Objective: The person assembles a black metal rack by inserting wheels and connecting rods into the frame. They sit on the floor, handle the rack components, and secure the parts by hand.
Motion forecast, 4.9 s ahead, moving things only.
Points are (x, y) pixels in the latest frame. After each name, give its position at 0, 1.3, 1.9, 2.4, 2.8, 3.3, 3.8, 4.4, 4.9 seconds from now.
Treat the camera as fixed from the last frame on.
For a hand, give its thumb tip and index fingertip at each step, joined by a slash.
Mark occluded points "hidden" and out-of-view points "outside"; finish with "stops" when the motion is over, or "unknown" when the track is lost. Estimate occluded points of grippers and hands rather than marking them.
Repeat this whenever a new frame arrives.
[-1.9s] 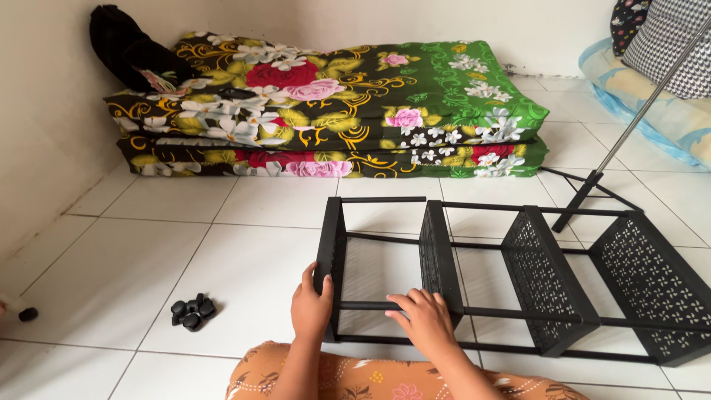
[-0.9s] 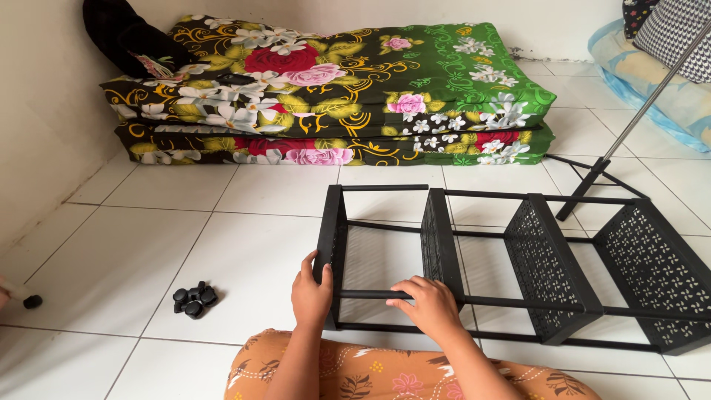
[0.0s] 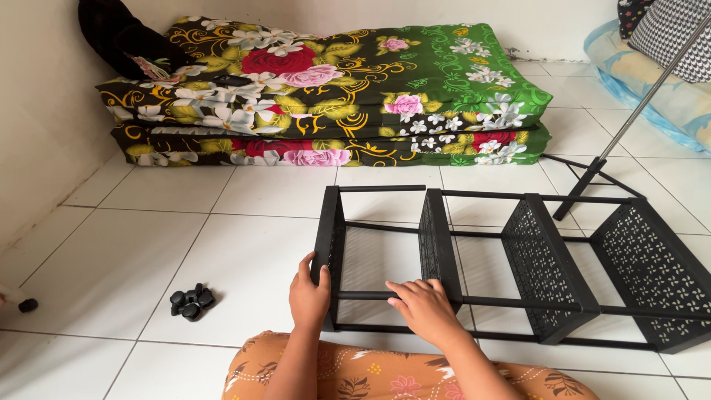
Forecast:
right hand: (391, 300)/(389, 284) (376, 301)/(381, 289) (375, 296)/(383, 294) (373, 294)/(385, 308) (363, 302)/(373, 287) (360, 299)/(375, 294) (361, 296)/(372, 302) (352, 305)/(359, 289) (348, 301)/(361, 293)

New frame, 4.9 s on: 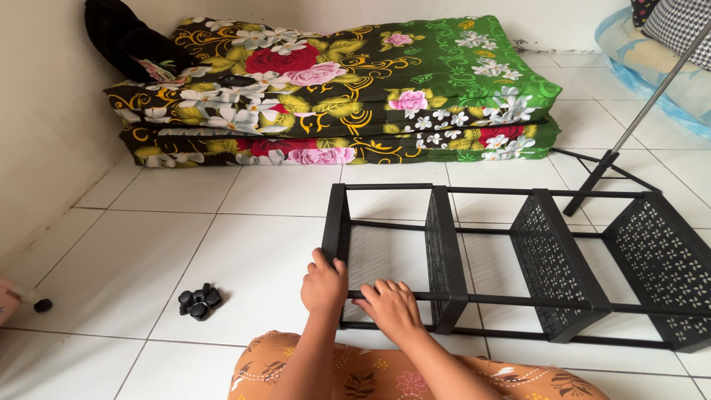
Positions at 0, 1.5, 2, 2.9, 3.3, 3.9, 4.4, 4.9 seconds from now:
black shelf rack: (517, 264) (510, 262) (504, 261) (505, 260) (501, 258) (512, 256) (517, 259) (519, 260)
left hand: (337, 260)/(318, 252) (338, 259)/(324, 268) (339, 259)/(323, 266) (334, 259)/(319, 266) (339, 260)/(329, 237) (459, 297)/(444, 282) (458, 298)/(446, 291) (459, 298)/(444, 290)
right hand: (356, 303)/(368, 294) (340, 308)/(355, 296) (337, 301)/(352, 295) (332, 304)/(354, 294) (392, 306)/(393, 275) (462, 304)/(454, 276) (460, 302)/(449, 276) (460, 301)/(448, 277)

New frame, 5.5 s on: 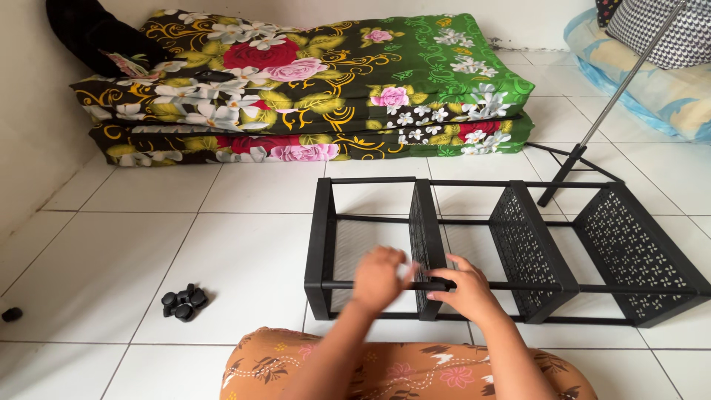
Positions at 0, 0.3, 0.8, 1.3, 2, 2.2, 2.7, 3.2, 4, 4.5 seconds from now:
black shelf rack: (498, 251) (495, 251) (494, 251) (494, 253) (494, 253) (494, 254) (494, 253) (495, 254) (495, 255) (469, 251)
short black rod: (375, 286) (375, 286) (375, 286) (373, 285) (375, 284) (375, 285) (377, 285) (384, 282) (392, 266) (395, 261)
left hand: (417, 266)/(402, 265) (324, 245)/(310, 237) (325, 256)/(309, 236) (326, 255)/(309, 237) (325, 255)/(309, 237) (325, 255)/(309, 237) (324, 254)/(308, 237) (325, 254)/(307, 237) (321, 252)/(309, 238) (362, 265)/(371, 249)
right hand: (430, 297)/(428, 271) (426, 297)/(428, 282) (420, 296)/(422, 281) (390, 296)/(391, 278) (379, 292)/(383, 278) (379, 291)/(383, 278) (377, 293)/(376, 276) (390, 283)/(392, 281) (406, 273)/(390, 261) (406, 268)/(388, 257)

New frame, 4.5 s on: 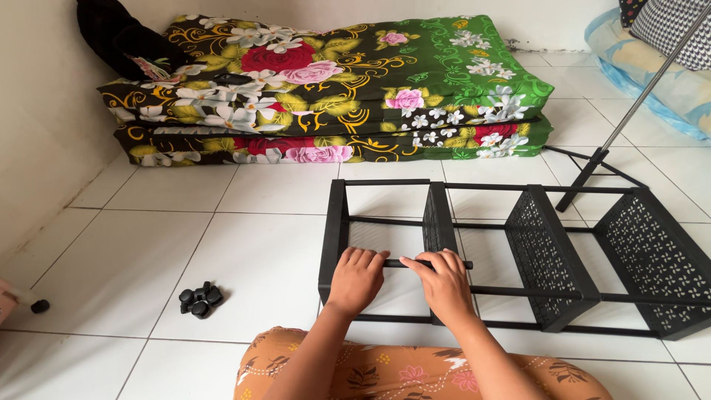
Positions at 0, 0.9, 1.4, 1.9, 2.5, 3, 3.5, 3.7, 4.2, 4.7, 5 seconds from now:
black shelf rack: (512, 260) (512, 260) (512, 260) (512, 260) (512, 260) (512, 260) (477, 260) (493, 254) (510, 237) (525, 254) (525, 256)
short black rod: (411, 263) (255, 260) (230, 299) stops
short black rod: (388, 182) (388, 182) (388, 182) (388, 182) (388, 182) (388, 182) (388, 182) (388, 182) (388, 182) (388, 182) (402, 219)
left hand: (377, 267)/(386, 251) (266, 292)/(253, 274) (259, 318)/(252, 317) (298, 258)/(298, 264) (316, 246)/(310, 246) (283, 277)/(256, 284) (322, 210)/(326, 232) (362, 234)/(339, 226) (347, 225)/(333, 202) (346, 248)/(326, 235) (335, 240)/(320, 230)
right hand: (421, 271)/(404, 259) (324, 294)/(308, 269) (278, 305)/(258, 284) (298, 278)/(280, 254) (443, 248)/(468, 224) (382, 255)/(394, 226) (458, 234)/(486, 230) (468, 233)/(482, 241) (456, 240)/(473, 233) (422, 219)/(440, 193) (419, 228)/(429, 216)

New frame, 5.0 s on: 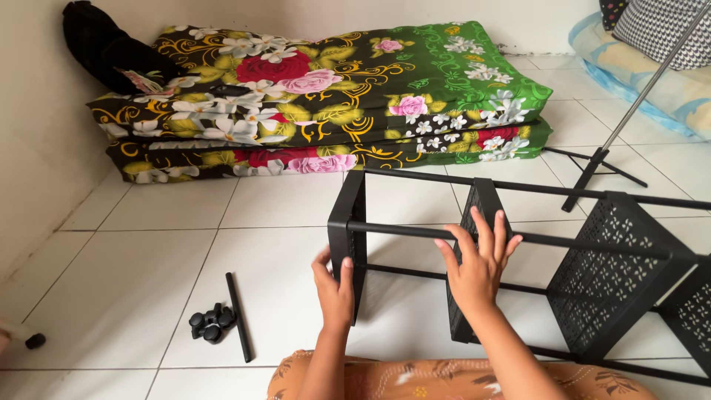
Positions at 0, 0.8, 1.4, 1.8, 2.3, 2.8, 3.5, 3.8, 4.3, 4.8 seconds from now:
black shelf rack: (544, 264) (561, 314) (550, 300) (551, 302) (551, 301) (549, 302) (548, 298) stops
short black rod: (413, 231) (412, 295) (424, 286) stops
left hand: (347, 258)/(328, 248) (353, 249)/(327, 229) (353, 225)/(333, 232) stops
right hand: (438, 242)/(447, 229) (414, 313)/(426, 290) (387, 298)/(393, 281) (386, 291)/(391, 279) (344, 301)/(360, 286) (340, 292)/(355, 283) (338, 293)/(351, 283) (336, 294)/(353, 287) (331, 294)/(348, 292) (346, 294)/(353, 290)

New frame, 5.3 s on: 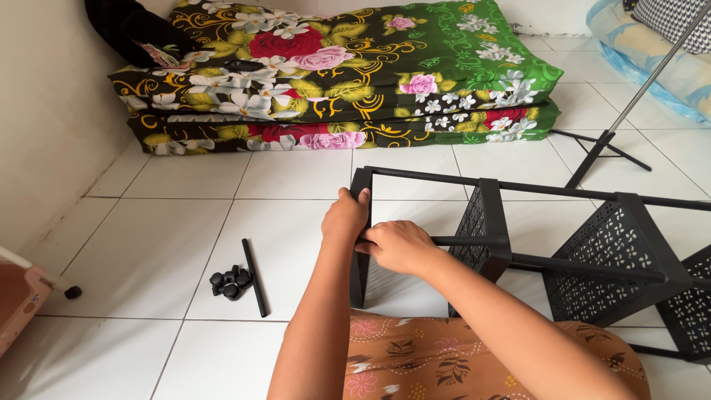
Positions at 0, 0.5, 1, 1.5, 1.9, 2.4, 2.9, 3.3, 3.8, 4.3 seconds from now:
black shelf rack: (544, 260) (541, 261) (467, 247) (467, 247) (467, 247) (467, 247) (467, 247) (467, 247) (559, 250) (559, 257)
short black rod: (438, 240) (455, 223) (386, 162) (250, 266) (259, 277) (257, 279) (257, 279) (269, 273) stops
left hand: (365, 191)/(349, 201) (359, 190)/(344, 182) (348, 210)/(338, 186) (261, 301)/(251, 296) (269, 314)/(253, 296) (269, 313)/(254, 298) (270, 299)/(253, 287) (344, 197)/(337, 185) (486, 183)/(473, 178) (493, 186)/(476, 200)
right hand: (362, 247)/(368, 247) (397, 223)/(390, 215) (356, 208)/(338, 179) (306, 239)/(305, 217) (306, 241)/(308, 227) (308, 240)/(312, 230) (307, 239)/(308, 232) (435, 193)/(440, 170) (481, 208)/(489, 181) (483, 207)/(493, 183)

